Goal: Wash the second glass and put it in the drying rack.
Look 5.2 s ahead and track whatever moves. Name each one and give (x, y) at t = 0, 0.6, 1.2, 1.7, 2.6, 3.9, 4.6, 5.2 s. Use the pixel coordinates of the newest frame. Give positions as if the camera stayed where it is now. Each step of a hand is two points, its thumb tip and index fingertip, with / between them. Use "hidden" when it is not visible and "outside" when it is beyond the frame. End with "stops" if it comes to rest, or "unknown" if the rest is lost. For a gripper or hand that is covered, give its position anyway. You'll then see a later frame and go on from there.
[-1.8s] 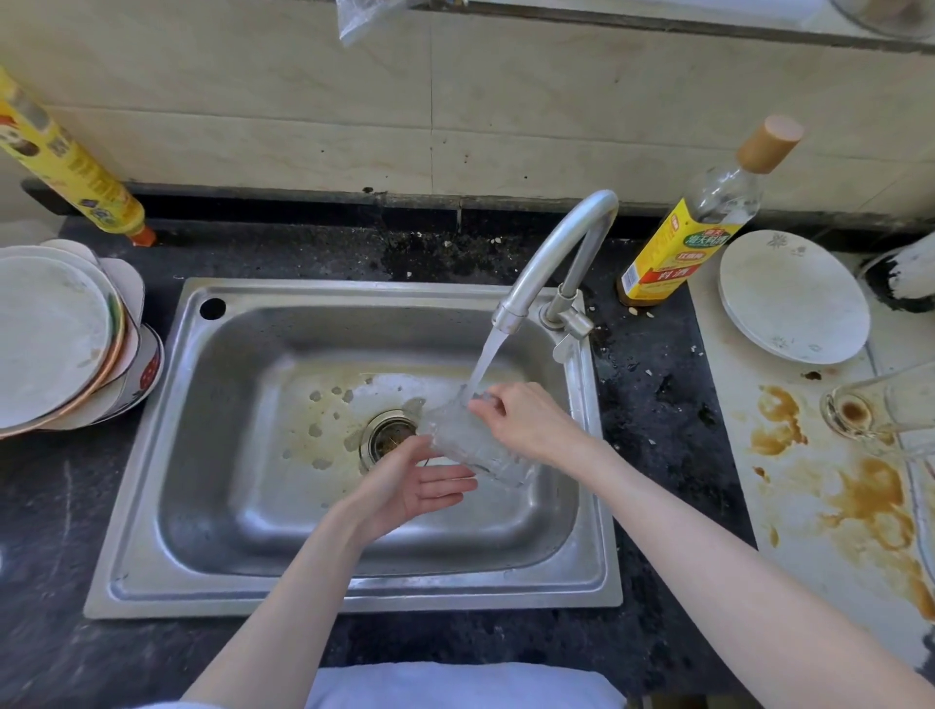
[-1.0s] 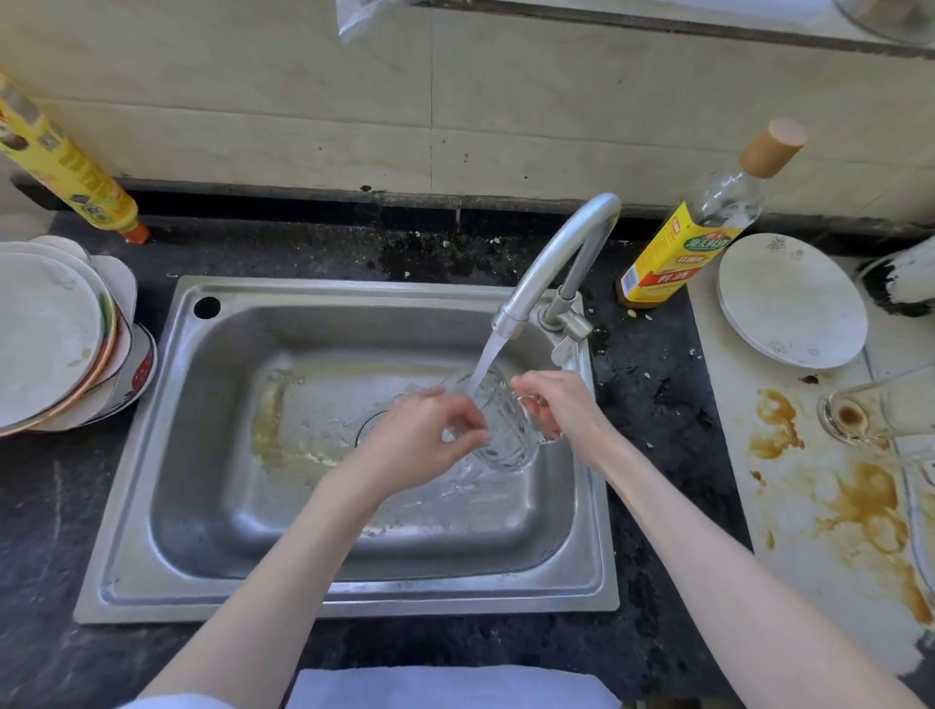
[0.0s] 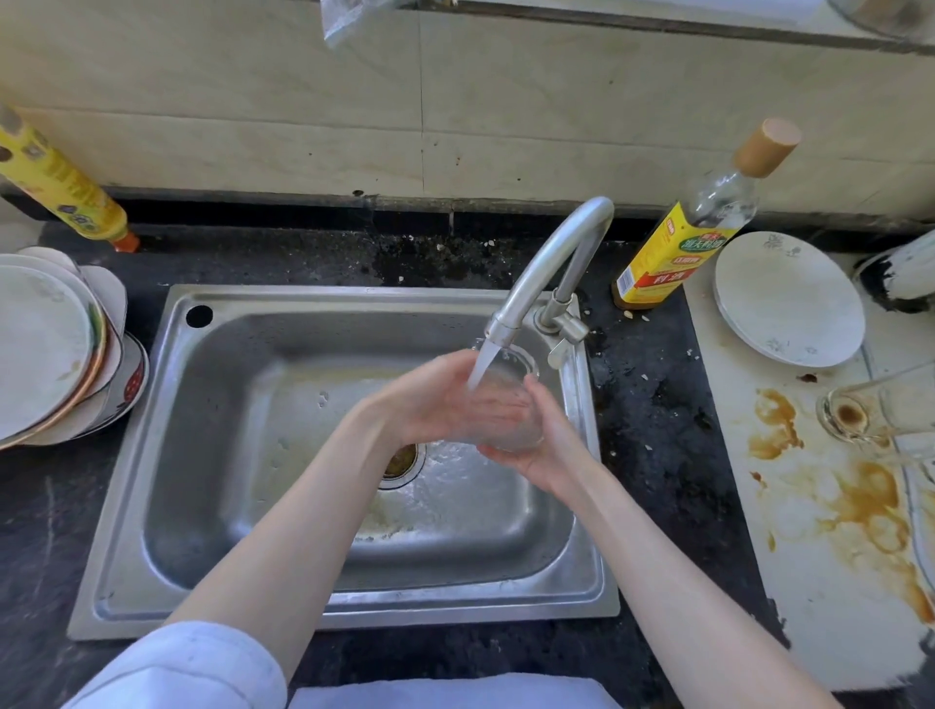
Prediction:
left hand: (504, 361)/(531, 395) (502, 371)/(506, 391) (482, 376)/(489, 357) (514, 376)/(518, 384) (531, 395)/(526, 413) (498, 357)/(516, 391) (522, 410)/(525, 408) (524, 366)/(521, 405)
right hand: (519, 374)/(487, 388) (525, 377)/(489, 387) (526, 363)/(483, 373) (531, 360)/(490, 376) (508, 372)/(493, 397) (563, 372)/(494, 372) (523, 375)/(494, 386) (522, 379)/(491, 408)

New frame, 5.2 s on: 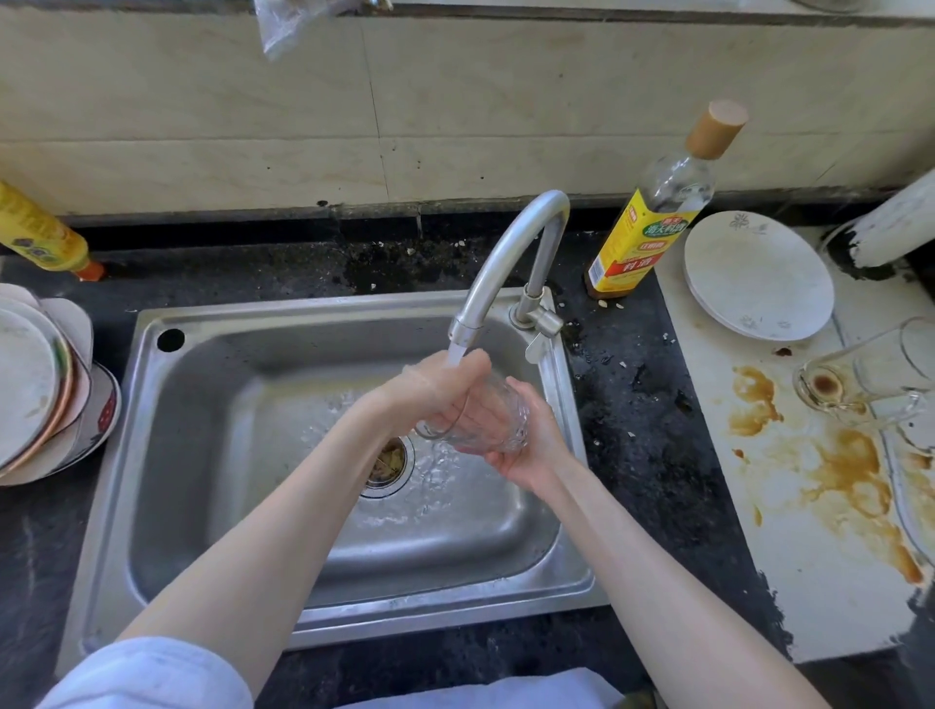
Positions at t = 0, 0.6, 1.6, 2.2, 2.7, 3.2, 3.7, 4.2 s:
patterned glass mug: (472, 409) (480, 397) (468, 410) (463, 409) (474, 412) (463, 436) (475, 380) (477, 403)
left hand: (496, 364)/(498, 403) (504, 398)/(477, 413) (481, 373)/(506, 400) (429, 333)/(470, 391) (448, 388)/(463, 410) (449, 359)/(433, 407) (477, 378)/(444, 335) (456, 374)/(458, 363)
right hand: (498, 377)/(469, 409) (485, 376)/(460, 400) (487, 384)/(459, 389) (478, 394)/(474, 381) (508, 375)/(462, 398) (455, 355)/(418, 383) (501, 350)/(448, 370) (513, 358)/(457, 372)

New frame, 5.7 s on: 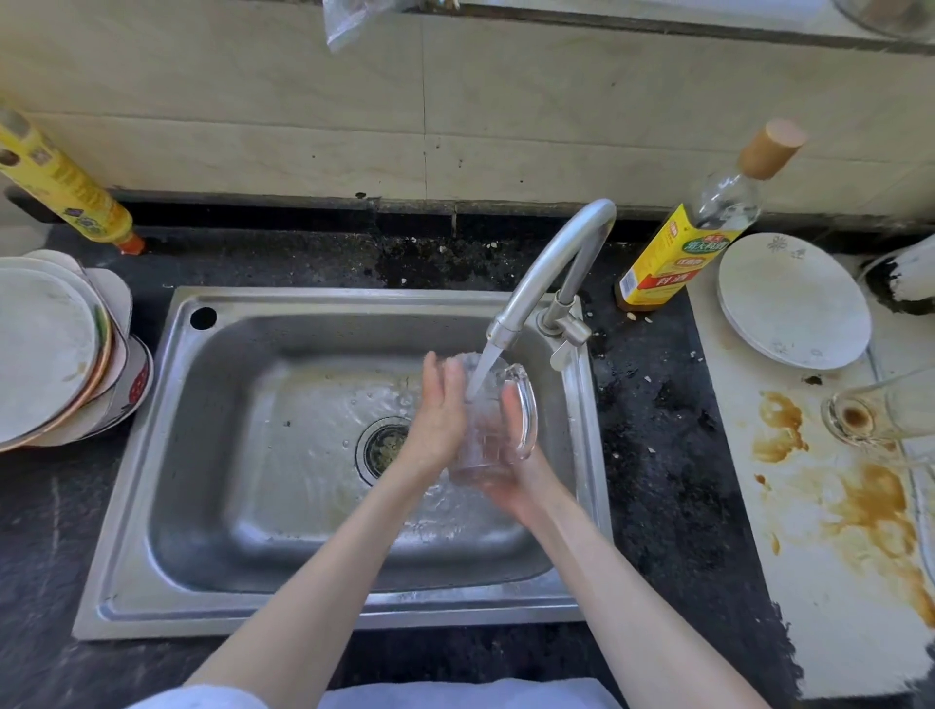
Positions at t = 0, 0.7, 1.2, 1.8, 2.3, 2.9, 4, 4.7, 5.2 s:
patterned glass mug: (484, 420) (476, 426) (471, 412) (507, 394) (499, 399) (498, 522) outside hidden hidden
metal faucet lever: (564, 355) (564, 355) (564, 355) (569, 348) (579, 319) stops
left hand: (465, 359)/(444, 345) (498, 386)/(467, 393) (508, 424)/(455, 365) (524, 423)/(490, 352) (511, 401)/(464, 344) (502, 440)/(495, 480) outside/(672, 607) unknown
right hand: (503, 381)/(446, 388) (489, 405)/(464, 410) (557, 359)/(547, 366) (564, 357)/(550, 356) (608, 312)/(580, 323) (498, 446)/(485, 412) (759, 684)/outside unknown

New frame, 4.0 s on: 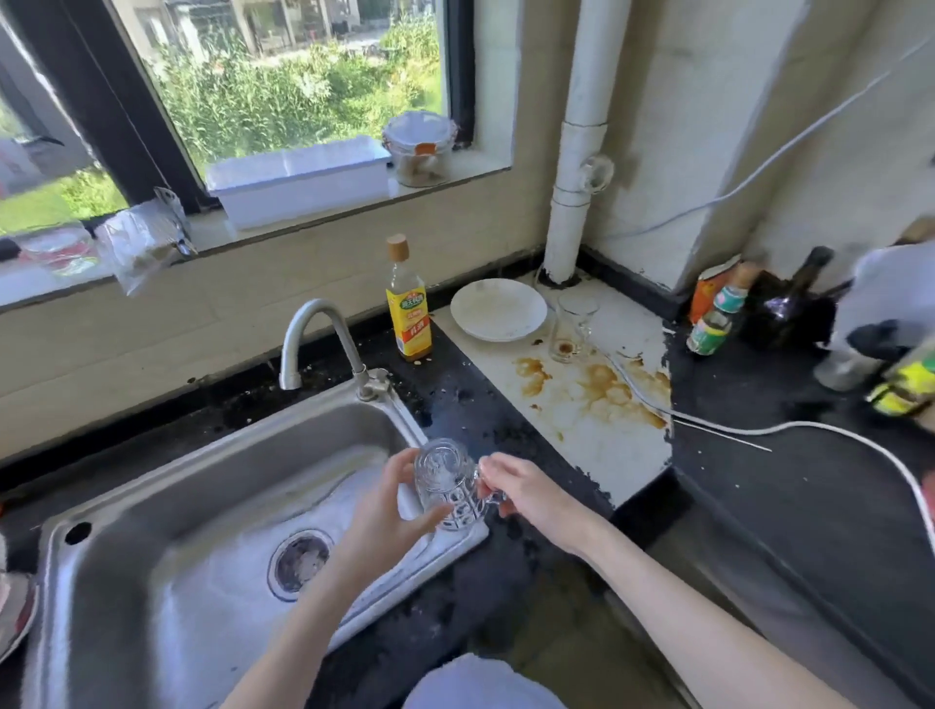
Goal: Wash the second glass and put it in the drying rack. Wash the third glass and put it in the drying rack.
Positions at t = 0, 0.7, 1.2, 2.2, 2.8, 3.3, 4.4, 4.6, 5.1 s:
patterned glass mug: (449, 484) hidden hidden hidden outside hidden hidden hidden hidden
left hand: (459, 508)/(427, 451) outside unknown

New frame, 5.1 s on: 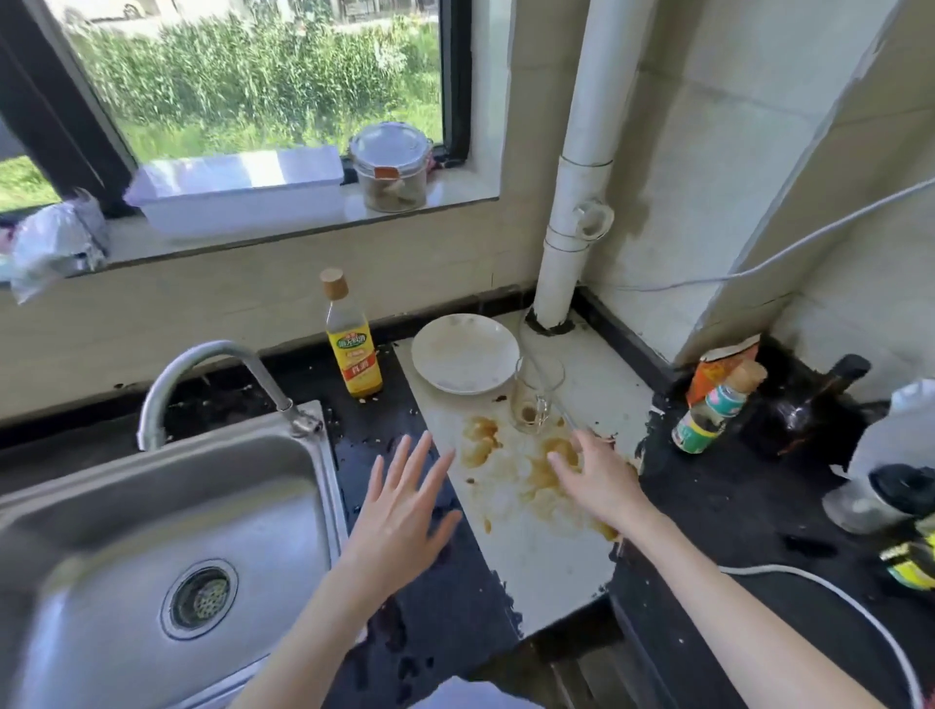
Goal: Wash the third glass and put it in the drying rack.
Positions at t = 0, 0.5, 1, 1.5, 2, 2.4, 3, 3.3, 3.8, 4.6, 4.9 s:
smooth flared glass mug: (535, 392) (538, 387) (488, 423) (289, 525) (199, 556) (209, 532) (216, 532) (217, 534) (216, 557) (229, 551) (229, 541)
metal faucet lever: (305, 420) (305, 420) (305, 420) (305, 420) (305, 420) (302, 415) (303, 439) (292, 448) stops
left hand: (456, 510)/(445, 460) (412, 488)/(388, 452) (375, 561)/(338, 513) (221, 677)/(183, 612) (225, 576)/(191, 532) (230, 533)/(204, 509) (237, 537)/(209, 511) (241, 540)/(210, 512) (223, 508)/(245, 533) (207, 525)/(217, 541) (208, 534)/(224, 536)
right hand: (547, 450)/(568, 422) (530, 403)/(536, 413) (497, 445)/(492, 452) (309, 541)/(305, 555) (221, 562)/(233, 577) (288, 423)/(303, 398) (304, 497)/(307, 460) (302, 493)/(304, 459) (234, 503)/(222, 529) (243, 505)/(239, 531) (245, 495)/(234, 522)

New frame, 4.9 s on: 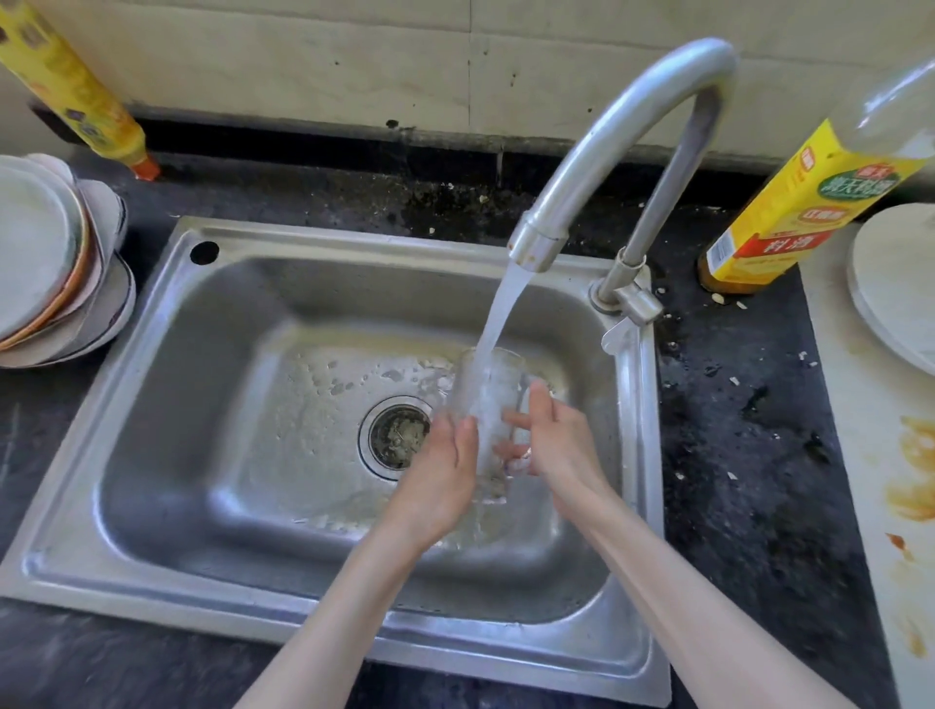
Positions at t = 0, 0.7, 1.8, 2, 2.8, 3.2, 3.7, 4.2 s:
smooth flared glass mug: (485, 425) (463, 430) (466, 432) (437, 417) (441, 404) (496, 400) (481, 429) (504, 392)
left hand: (470, 408)/(473, 409) (460, 372)/(501, 384) (468, 377)/(471, 384) (437, 362)/(439, 379) (440, 353)/(414, 360) (491, 398)/(461, 351) (453, 340)/(458, 330) (489, 383)/(491, 345)
right hand: (526, 374)/(503, 407) (517, 378)/(499, 396) (518, 350)/(500, 359) (507, 354)/(483, 403) (498, 378)/(473, 398) (525, 374)/(480, 367) (496, 402)/(442, 418) (522, 364)/(457, 379)

